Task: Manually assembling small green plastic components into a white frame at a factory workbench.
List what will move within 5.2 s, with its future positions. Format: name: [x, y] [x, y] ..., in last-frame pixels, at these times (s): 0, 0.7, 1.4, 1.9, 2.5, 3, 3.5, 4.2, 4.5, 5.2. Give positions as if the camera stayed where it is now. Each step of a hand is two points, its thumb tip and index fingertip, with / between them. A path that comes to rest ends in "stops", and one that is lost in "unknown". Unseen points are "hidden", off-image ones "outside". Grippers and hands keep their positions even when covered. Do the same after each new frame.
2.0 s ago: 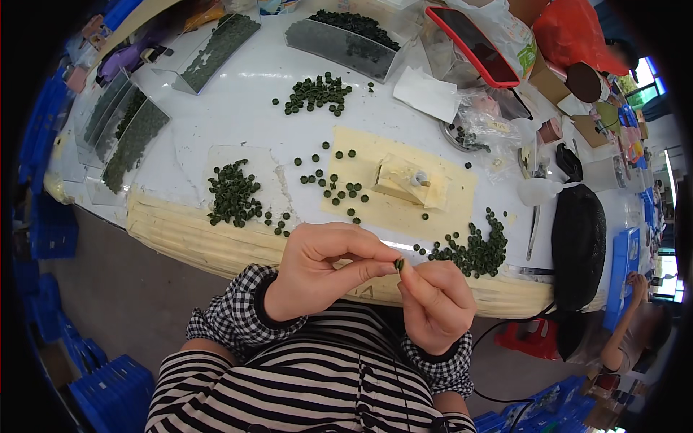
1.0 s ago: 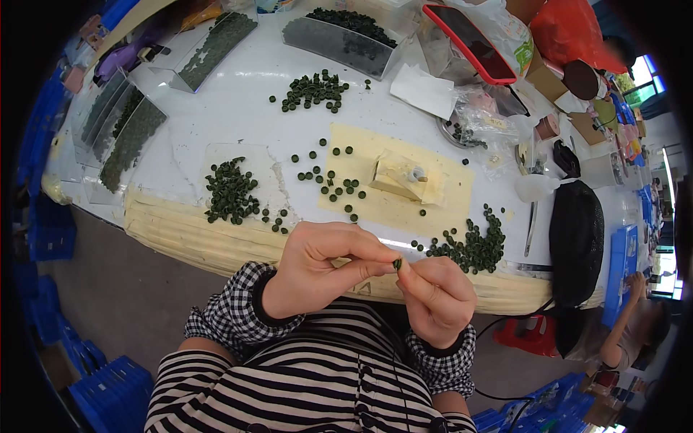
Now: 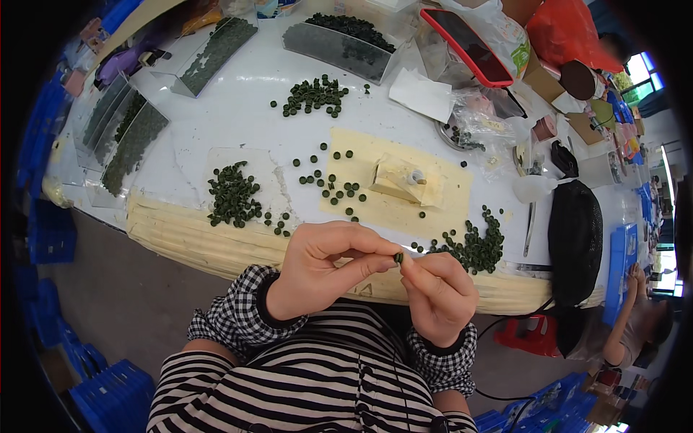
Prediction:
small green plastic wheel: [398, 258] [395, 257] [372, 227] [378, 231] [379, 231] [376, 236] [376, 238] [382, 246] stops
thin glue applicator needle: [420, 180] [420, 180] [445, 189] [407, 226] [405, 224] [431, 175] [422, 180] stops
left hand: [385, 265]/[396, 248] [381, 262]/[394, 247] [352, 227]/[376, 219] [357, 231]/[381, 224] [357, 231]/[382, 222] [362, 243]/[375, 226] [362, 248]/[373, 230] [368, 250]/[382, 234] stops
right hand: [402, 274]/[401, 256] [396, 274]/[400, 255] [449, 197]/[459, 189] [425, 217]/[427, 210] [428, 217]/[426, 210] [440, 175]/[451, 175] [405, 249]/[407, 224] [386, 270]/[388, 243] stops

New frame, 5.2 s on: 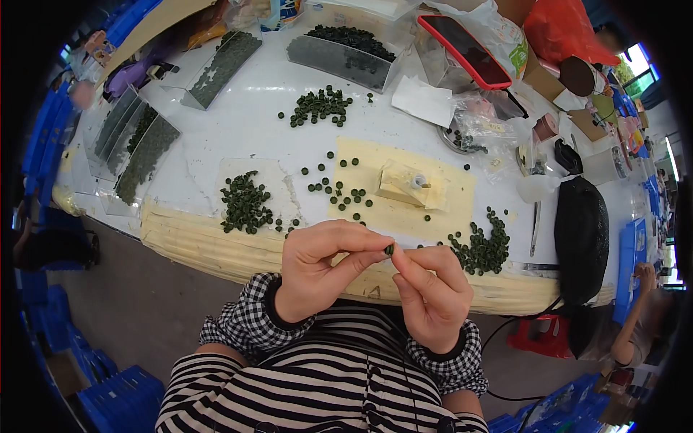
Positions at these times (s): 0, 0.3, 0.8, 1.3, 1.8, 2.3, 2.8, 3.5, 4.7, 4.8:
small green plastic wheel: [389, 249] [388, 248] [372, 249] [362, 232] [362, 232] [362, 232] [362, 232] hidden hidden hidden
small green plastic disc: [425, 250] [425, 250] [425, 250] hidden hidden hidden hidden [422, 262] [405, 260] [406, 261]
left hand: [377, 255]/[386, 240] [376, 255]/[386, 240] [359, 254]/[367, 242] [318, 222]/[324, 209] [298, 236]/[295, 216] [308, 252]/[317, 240] [366, 273]/[371, 260] [386, 264]/[402, 247] [390, 270]/[399, 251] [390, 271]/[402, 252]
right hand: [395, 274]/[394, 249] [392, 272]/[393, 246] [435, 257]/[441, 239] [430, 258]/[434, 248] [429, 260]/[436, 258] [419, 265]/[424, 262] [418, 267]/[423, 259] [418, 270]/[422, 258] [400, 275]/[407, 260] [402, 276]/[409, 260]

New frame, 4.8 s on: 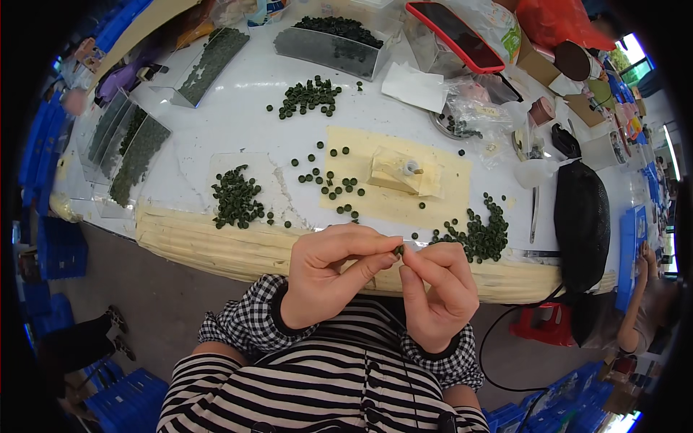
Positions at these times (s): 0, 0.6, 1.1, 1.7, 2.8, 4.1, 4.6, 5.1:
small green plastic disc: [396, 250] [391, 249] [394, 250] [398, 253] [391, 245] [388, 248] [388, 245] [374, 229]
small green plastic disc: [401, 250] [394, 249] [396, 250] [400, 252] [393, 245] [390, 248] [389, 245] [375, 229]
left hand: [385, 261]/[397, 241] [380, 253]/[394, 240] [376, 247]/[396, 245] [382, 257]/[399, 238] [379, 250]/[392, 231] [376, 253]/[387, 239] [375, 252]/[385, 236] [360, 235]/[374, 223]
right hand: [397, 266]/[404, 249] [397, 272]/[399, 250] [407, 259]/[405, 241] [396, 257]/[404, 246] [394, 267]/[397, 244] [389, 269]/[390, 247] [389, 268]/[391, 243] [432, 208]/[437, 183]

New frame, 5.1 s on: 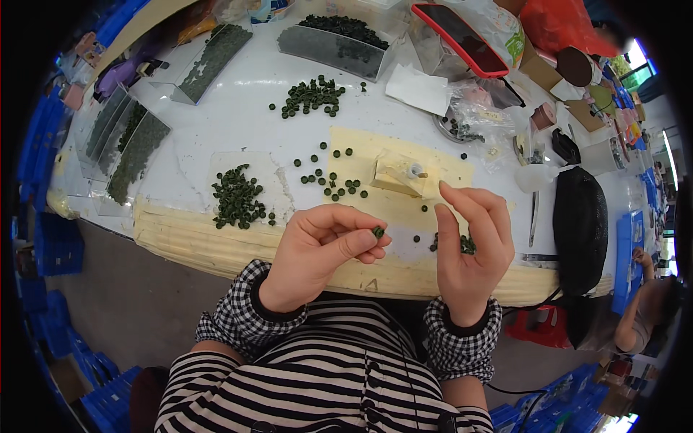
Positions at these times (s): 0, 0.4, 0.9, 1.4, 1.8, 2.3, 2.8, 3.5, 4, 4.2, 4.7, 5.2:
thin glue applicator needle: [421, 174] [447, 177] [404, 224] [415, 219] [425, 170] stops
small green plastic disc: [417, 238] [417, 238] [417, 238] [417, 238] [417, 238] [417, 238] [417, 238] [422, 253] [412, 253] [407, 251] stops
left hand: [364, 237]/[378, 225] [351, 229]/[371, 218] [353, 230]/[374, 218] [354, 231]/[374, 218] [357, 231]/[364, 214] [359, 248]/[373, 236] [326, 249]/[328, 235] [334, 249]/[335, 244] [382, 259]/[394, 241] [385, 263]/[394, 242] [385, 265]/[396, 247] [378, 265]/[399, 254]
right hand: [435, 212]/[442, 188] [454, 190]/[465, 180] [427, 222]/[426, 210] [438, 218]/[440, 205] [434, 172]/[443, 167] [453, 207]/[462, 191] [425, 247]/[429, 233] [420, 260]/[425, 253] [413, 259]/[411, 250] [406, 259]/[411, 250] stops

